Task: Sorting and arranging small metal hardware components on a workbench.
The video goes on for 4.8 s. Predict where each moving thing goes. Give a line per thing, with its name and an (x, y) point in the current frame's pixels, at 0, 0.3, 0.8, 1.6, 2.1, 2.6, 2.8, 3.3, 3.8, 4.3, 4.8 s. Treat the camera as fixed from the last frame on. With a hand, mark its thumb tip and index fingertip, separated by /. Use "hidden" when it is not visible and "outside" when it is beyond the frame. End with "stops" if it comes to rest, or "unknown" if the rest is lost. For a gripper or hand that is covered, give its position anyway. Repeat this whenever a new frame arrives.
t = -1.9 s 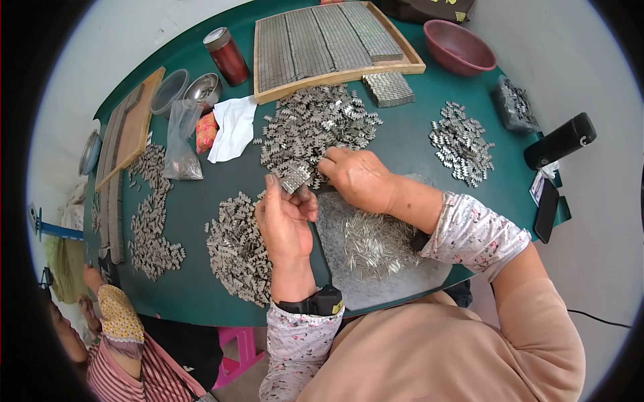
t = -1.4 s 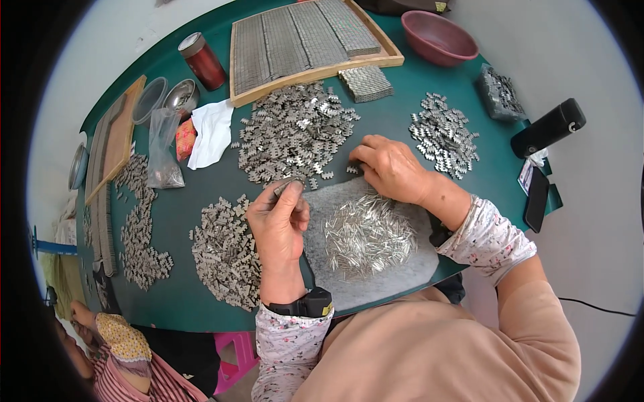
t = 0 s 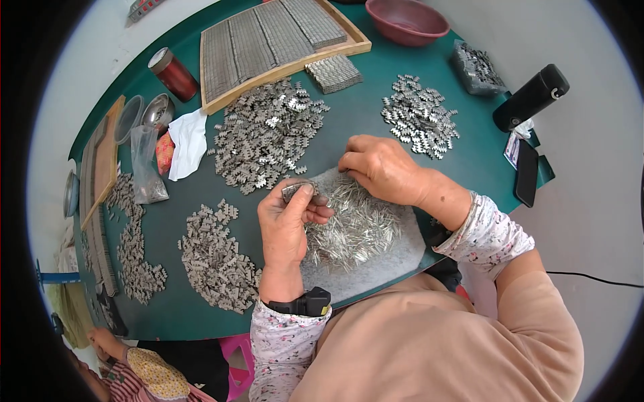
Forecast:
metal link watch band: (297, 188) (300, 190) (306, 190) (322, 206) (316, 197) (329, 195) (326, 185) (319, 175) (312, 175) (308, 181) (309, 182)
left hand: (306, 185)/(311, 183) (311, 187)/(315, 185) (319, 190)/(323, 186) (332, 200)/(333, 194) (328, 195)/(333, 192) (336, 193)/(340, 200) (336, 184)/(339, 190) (287, 163)/(320, 169) (293, 168)/(317, 172) (318, 176)/(320, 179) (319, 177)/(322, 181)
right hand: (352, 172)/(346, 165) (351, 181)/(346, 176) (351, 185)/(350, 180) (346, 194)/(340, 186) (342, 212)/(340, 192) (352, 210)/(352, 187) (363, 198)/(361, 176) (411, 150)/(412, 141) (380, 140)/(376, 126) (378, 145)/(377, 140) (377, 157)/(378, 151)

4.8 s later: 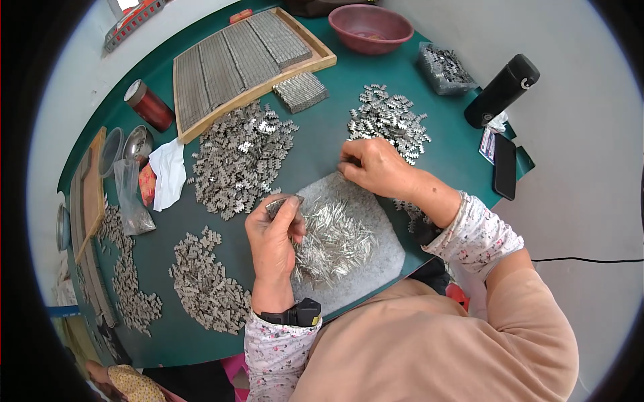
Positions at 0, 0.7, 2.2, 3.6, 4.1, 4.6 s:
metal link watch band: (284, 203) (295, 203) (300, 205) (305, 209) (291, 203) (305, 208)
left hand: (293, 197)/(296, 200) (307, 203)/(307, 199) (315, 205)/(317, 200) (320, 210)/(323, 203) (304, 203)/(306, 199) (320, 208)/(322, 205)
right hand: (349, 170)/(350, 164) (349, 194)/(346, 182) (359, 166)/(356, 158) (335, 205)/(325, 189) (344, 201)/(347, 192) (339, 198)/(344, 191)

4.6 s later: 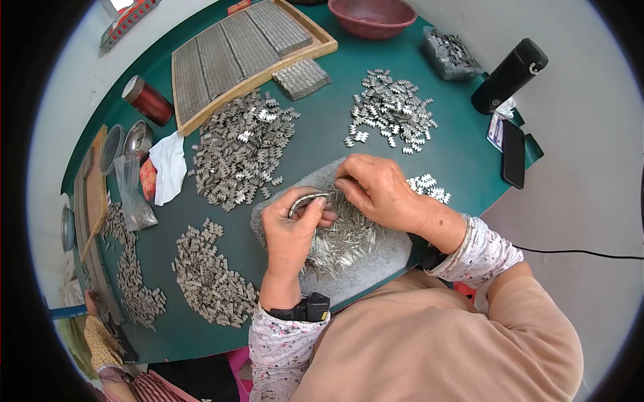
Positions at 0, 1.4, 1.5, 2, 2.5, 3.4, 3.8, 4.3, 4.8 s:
metal link watch band: (307, 198) (294, 196) (290, 196) (297, 196) (310, 202) (304, 206) (314, 210) (298, 194) (298, 194)
left hand: (322, 197)/(325, 195) (309, 197)/(313, 195) (303, 196)/(308, 193) (308, 196)/(314, 194) (323, 203)/(329, 196) (318, 200)/(324, 198) (332, 208)/(336, 210) (291, 186)/(305, 193) (272, 182)/(303, 188)
right hand: (342, 187)/(347, 180) (350, 192)/(345, 178) (345, 192)/(340, 180) (347, 192)/(344, 187) (332, 187)/(333, 183) (332, 216)/(324, 193) (342, 222)/(337, 202) (345, 149)/(355, 140) (361, 158)/(356, 149)

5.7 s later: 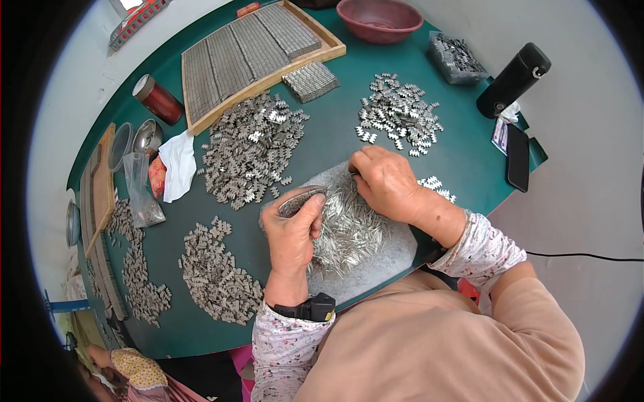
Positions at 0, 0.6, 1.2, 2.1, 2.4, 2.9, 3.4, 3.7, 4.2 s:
metal link watch band: (301, 197) (306, 196) (286, 195) (300, 197) (307, 200) (314, 202) stops
left hand: (320, 196)/(318, 190) (322, 196)/(324, 193) (308, 195)/(308, 189) (319, 198)/(319, 192) (327, 201)/(329, 194) (335, 205)/(335, 198) (331, 206)/(333, 200) (326, 201)/(327, 194) (327, 204)/(331, 195)
right hand: (359, 177)/(359, 168) (340, 195)/(337, 183) (364, 170)/(359, 161) (363, 195)/(361, 189) (354, 181)/(358, 176) (346, 188)/(353, 184) (340, 215)/(338, 196) (339, 215)/(334, 190) (343, 211)/(338, 187)

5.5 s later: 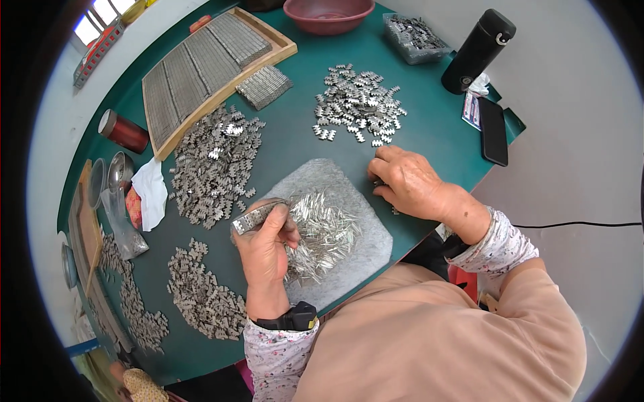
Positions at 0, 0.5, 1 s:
right hand: (381, 190)/(379, 177) (378, 181)/(381, 172) (356, 197)/(356, 186)

